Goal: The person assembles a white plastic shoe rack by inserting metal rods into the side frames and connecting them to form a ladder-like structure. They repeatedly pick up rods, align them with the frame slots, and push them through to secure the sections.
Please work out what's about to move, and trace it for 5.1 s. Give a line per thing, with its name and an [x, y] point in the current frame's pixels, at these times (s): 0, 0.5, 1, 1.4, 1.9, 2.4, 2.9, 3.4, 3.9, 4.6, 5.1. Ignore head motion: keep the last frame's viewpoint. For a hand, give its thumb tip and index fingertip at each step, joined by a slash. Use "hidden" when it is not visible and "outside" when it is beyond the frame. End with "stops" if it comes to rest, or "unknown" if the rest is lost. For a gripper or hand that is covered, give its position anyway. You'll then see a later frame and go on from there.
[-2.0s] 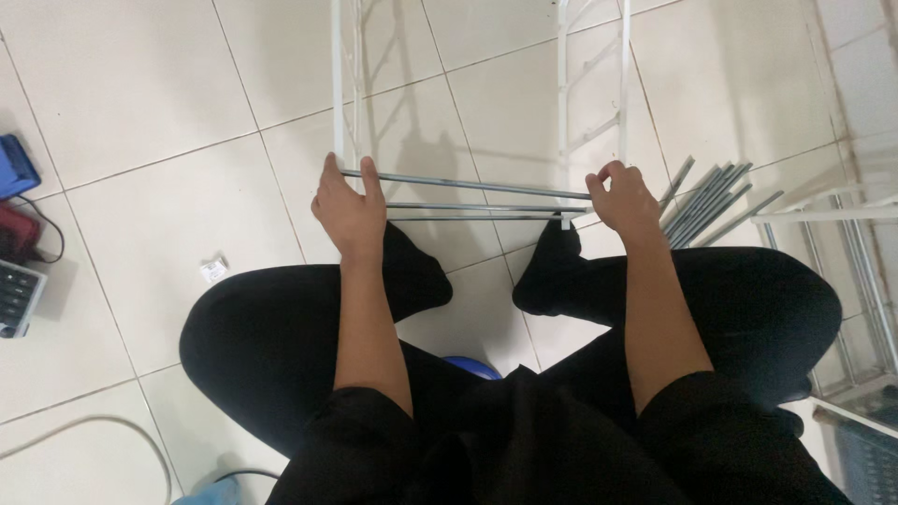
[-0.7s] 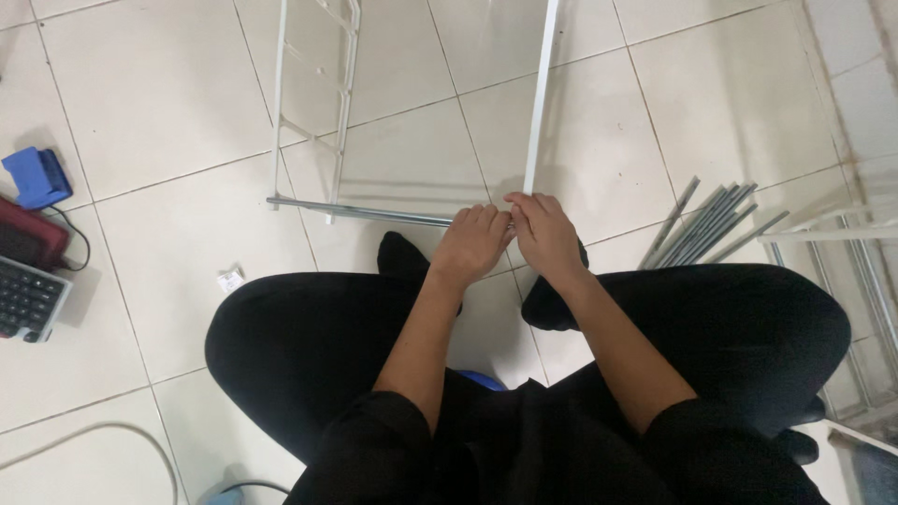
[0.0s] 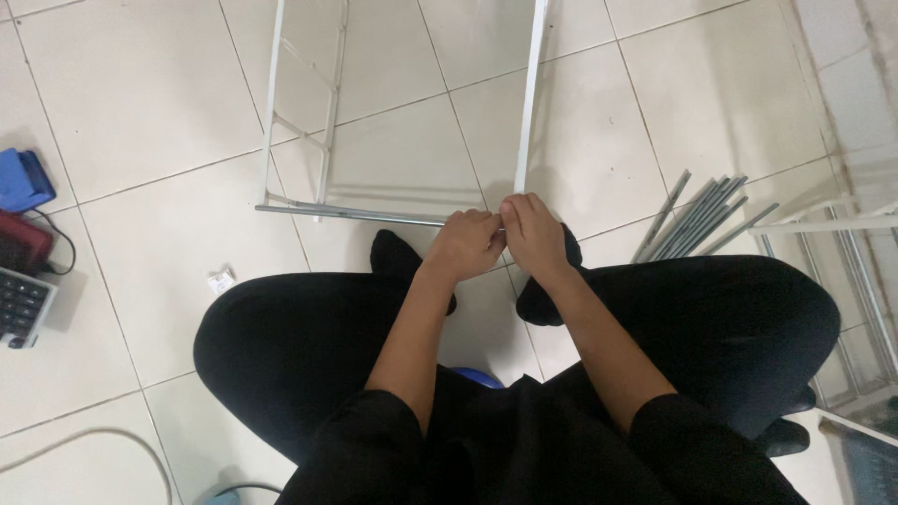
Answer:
white plastic side frame: [300, 91] [300, 99] [294, 105] [296, 110] [301, 114] [299, 117] [325, 116] [333, 94] stops
white plastic side frame: [532, 91] [522, 99] [522, 107] [520, 111] [517, 112] [530, 114] [555, 112] [575, 82] stops
gray metal rod: [379, 216] [379, 237] [366, 226] [374, 236] [377, 248] [374, 248] [380, 256] [372, 253] [524, 222] [884, 280] outside
gray metal rod: hidden hidden hidden hidden hidden hidden [440, 217] [458, 229] stops
gray metal rod: hidden hidden hidden hidden hidden hidden [440, 223] [458, 236] stops
left hand: [501, 240]/[493, 238] [497, 243]/[488, 247] [496, 235]/[486, 243] [504, 223]/[489, 244] [510, 224]/[491, 248] [511, 233]/[482, 244] [494, 231]/[475, 230] [491, 235]/[479, 214] [487, 235]/[472, 229] [756, 249]/[731, 238] [886, 265]/[888, 246]
right hand: [505, 204]/[504, 204] [506, 210]/[500, 218] [508, 207]/[499, 220] [512, 200]/[502, 215] [514, 204]/[504, 222] [514, 205]/[509, 216] [549, 182]/[551, 180] [509, 241]/[502, 216] [636, 218]/[644, 229] [815, 263]/[856, 269] outside

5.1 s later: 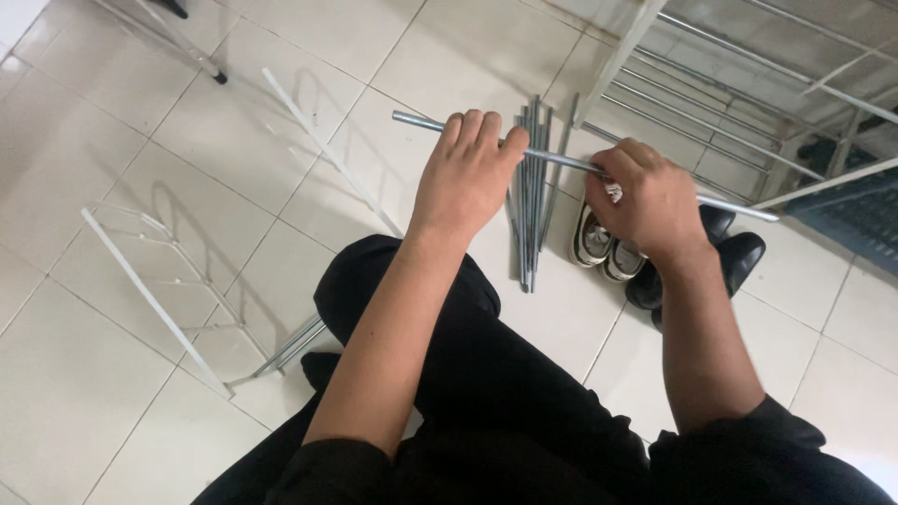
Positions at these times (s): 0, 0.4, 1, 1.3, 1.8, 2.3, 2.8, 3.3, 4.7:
white plastic side frame: [175, 295] [175, 295] [175, 295] [175, 295] [175, 295] [175, 295] [175, 295] [174, 263] [165, 275]
white plastic side frame: [330, 154] [330, 154] [330, 154] [330, 154] [330, 154] [330, 154] [330, 154] [330, 154] [354, 107]
gray metal rod: [582, 166] [546, 156] [539, 235] [531, 232] [526, 219] [528, 203] hidden hidden hidden
gray metal rod: [297, 341] [297, 341] [297, 341] [297, 341] [297, 341] [297, 341] [297, 341] [317, 290] [267, 213]
gray metal rod: [302, 346] [302, 346] [302, 346] [302, 346] [302, 346] [302, 346] [302, 346] [322, 296] [293, 273]
left hand: [517, 153]/[509, 141] [515, 172]/[515, 155] [485, 243]/[488, 243] [485, 248]/[487, 251] [491, 245]/[486, 240] [483, 235]/[479, 236] [483, 190]/[471, 177] [244, 337]/[224, 339] [146, 328]/[134, 321]
right hand: [588, 178]/[597, 169] [562, 202]/[569, 190] [533, 227]/[540, 224] [527, 227]/[534, 225] [521, 221]/[530, 218] [515, 219]/[523, 211] [443, 128]/[443, 126] [246, 215]/[252, 214] [270, 223]/[301, 205]

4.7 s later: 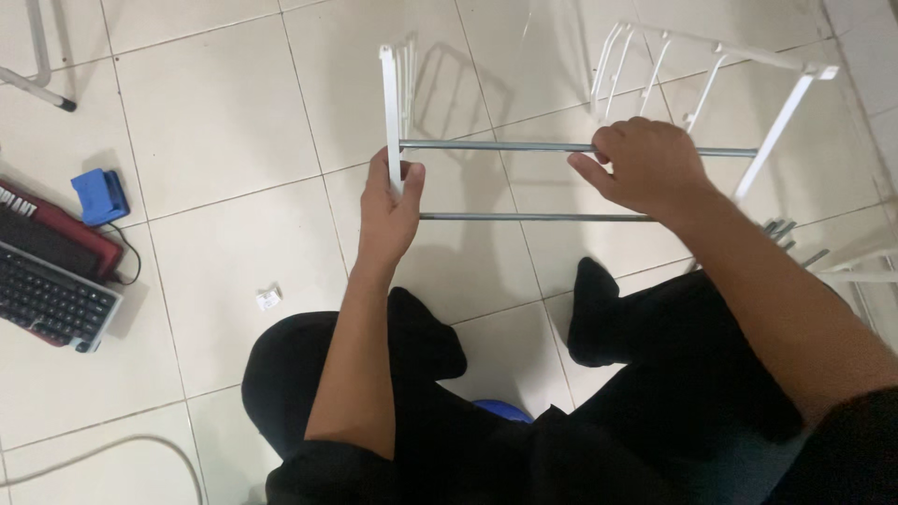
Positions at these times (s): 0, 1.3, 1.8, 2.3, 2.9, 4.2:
white plastic side frame: [397, 119] [567, 76] [535, 71] [531, 79] [549, 60] [519, 55]
white plastic side frame: [702, 105] [765, 165] [767, 157] [788, 155] [784, 156] [763, 149]
gray metal rod: [575, 147] [740, 214] [710, 201] [713, 207] [714, 210] [692, 210]
gray metal rod: [554, 217] [642, 235] [666, 245] [640, 246] [661, 245] [643, 246]
left hand: [416, 167]/[401, 151] [620, 148]/[588, 165] [588, 141]/[556, 174] [583, 140]/[548, 186] [577, 156]/[541, 187] [545, 149]/[528, 173]
right hand: [576, 159]/[610, 163] [623, 199]/[630, 163] [576, 177]/[585, 165] [569, 176]/[580, 184] [563, 179]/[556, 191] [528, 179]/[545, 206]

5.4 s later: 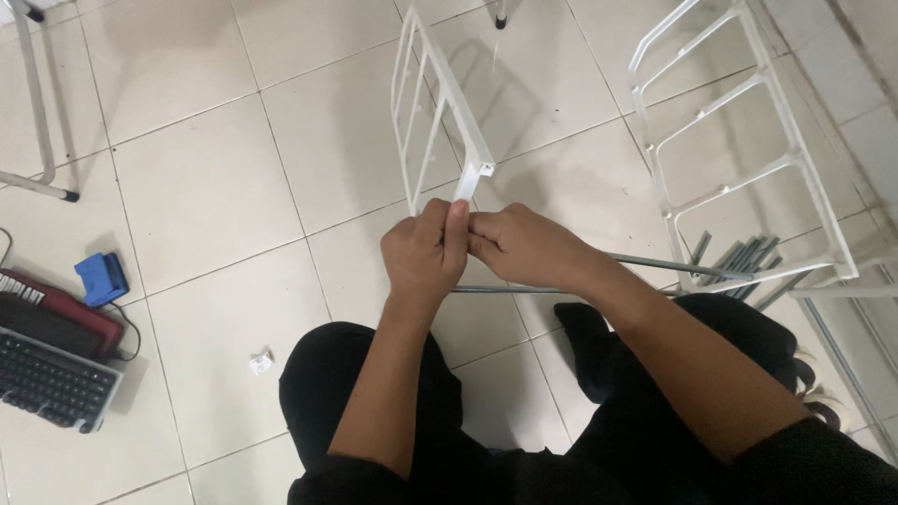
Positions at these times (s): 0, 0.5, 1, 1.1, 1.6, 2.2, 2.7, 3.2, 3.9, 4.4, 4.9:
white plastic side frame: [438, 126] [423, 162] [450, 131] [449, 129] [437, 150] [411, 146] [449, 137] [419, 144] [410, 140] [377, 149] [309, 146]
white plastic side frame: [730, 154] [694, 162] [680, 172] [686, 172] [708, 160] [667, 179] [679, 166] [669, 167] [660, 130] [642, 108] [575, 141]
gray metal rod: [610, 258] [603, 246] [620, 255] [621, 256] [620, 238] [607, 230] [606, 245] [567, 229] [566, 205] [534, 184] [444, 198]
gray metal rod: [554, 290] [556, 299] [571, 297] [572, 298] [565, 293] [551, 302] [563, 290] [552, 290] [545, 242] [519, 230] [454, 239]
left hand: [461, 201]/[453, 229] [451, 202]/[456, 229] [477, 229]/[467, 247] [475, 229]/[467, 245] [459, 210]/[460, 233] [419, 208]/[424, 234] [456, 196]/[460, 221] [425, 179]/[435, 207] [435, 208]/[420, 161] [412, 184]/[409, 184] [309, 184]/[318, 181]
right hand: [465, 239]/[474, 252] [459, 241]/[473, 252] [467, 257]/[504, 278] [469, 258]/[502, 280] [472, 249]/[494, 258] [497, 200]/[537, 225] [472, 224]/[489, 243] [516, 230]/[527, 224] [541, 211]/[565, 218] [573, 193]/[591, 158] [612, 215]/[620, 183]

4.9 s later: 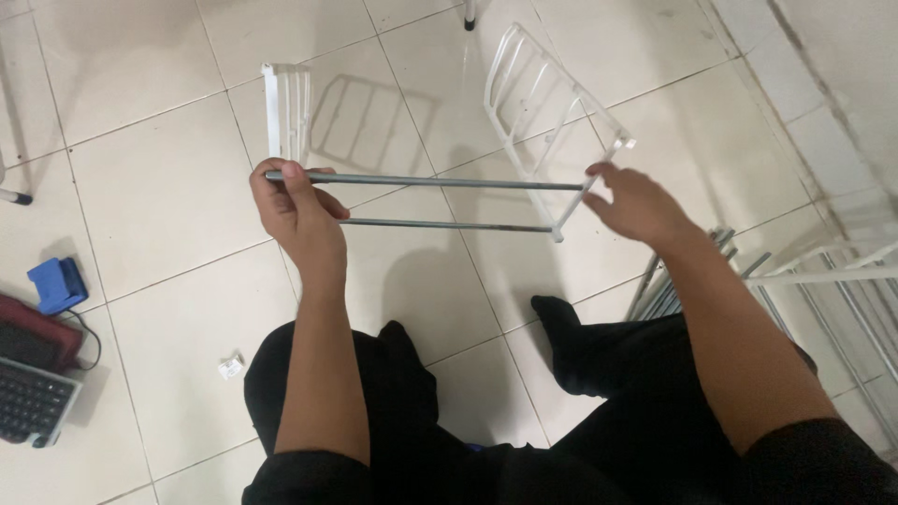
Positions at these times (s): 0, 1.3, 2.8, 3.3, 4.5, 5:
white plastic side frame: [286, 126] [263, 132] [282, 215] [286, 221] [316, 214] [327, 215]
white plastic side frame: [550, 129] [553, 148] [506, 150] [502, 143] [529, 142] [524, 142]
gray metal rod: [425, 181] [393, 172] [384, 284] [389, 284] [343, 303] [340, 305]
gray metal rod: [435, 224] [393, 229] [403, 311] [403, 309] [492, 272] [484, 279]
left hand: [287, 165]/[296, 163] [480, 225]/[511, 174] [534, 234]/[510, 242] [528, 235]/[502, 254] [483, 250]/[462, 244] [476, 251]/[456, 244]
right hand: [587, 200]/[593, 170] [569, 178]/[583, 187] [516, 202]/[535, 221] [512, 205]/[535, 222] [552, 204]/[575, 203] [561, 228]/[582, 211]

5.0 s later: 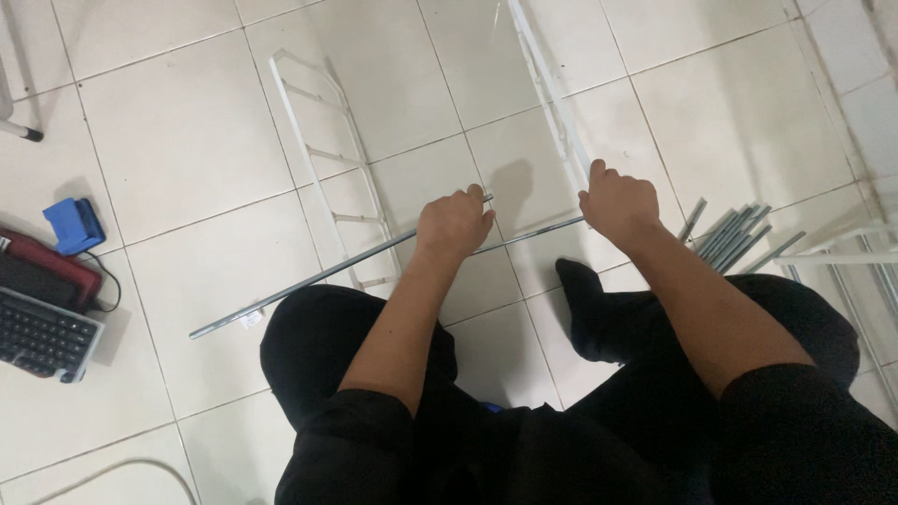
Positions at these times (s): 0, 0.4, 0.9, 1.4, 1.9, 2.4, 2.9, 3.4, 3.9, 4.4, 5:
white plastic side frame: [334, 168] [344, 166] [351, 161] stops
white plastic side frame: [551, 101] [559, 98] [576, 108] stops
gray metal rod: [347, 264] [346, 264] [375, 253] [455, 277] [784, 283] outside [839, 289] [672, 321] [642, 329] [669, 315] [692, 294]
gray metal rod: [494, 247] [493, 247] [540, 232] stops
left hand: [492, 216]/[470, 207] [492, 216]/[472, 206] [502, 222]/[493, 205] [572, 282]/[539, 271] [571, 272]/[538, 275] [782, 290]/[756, 281] [886, 296]/outside [653, 320]/[646, 292] [644, 309]/[645, 280] [676, 297]/[669, 248] [688, 292]/[677, 246]
right hand: [582, 197]/[605, 180] [582, 211]/[603, 156] [561, 209]/[573, 162] [603, 277]/[602, 267] outside [876, 388]/outside [791, 356]/[775, 369] [664, 326]/[666, 322] [638, 325]/[648, 328] [650, 316]/[665, 322] [658, 312]/[672, 312]

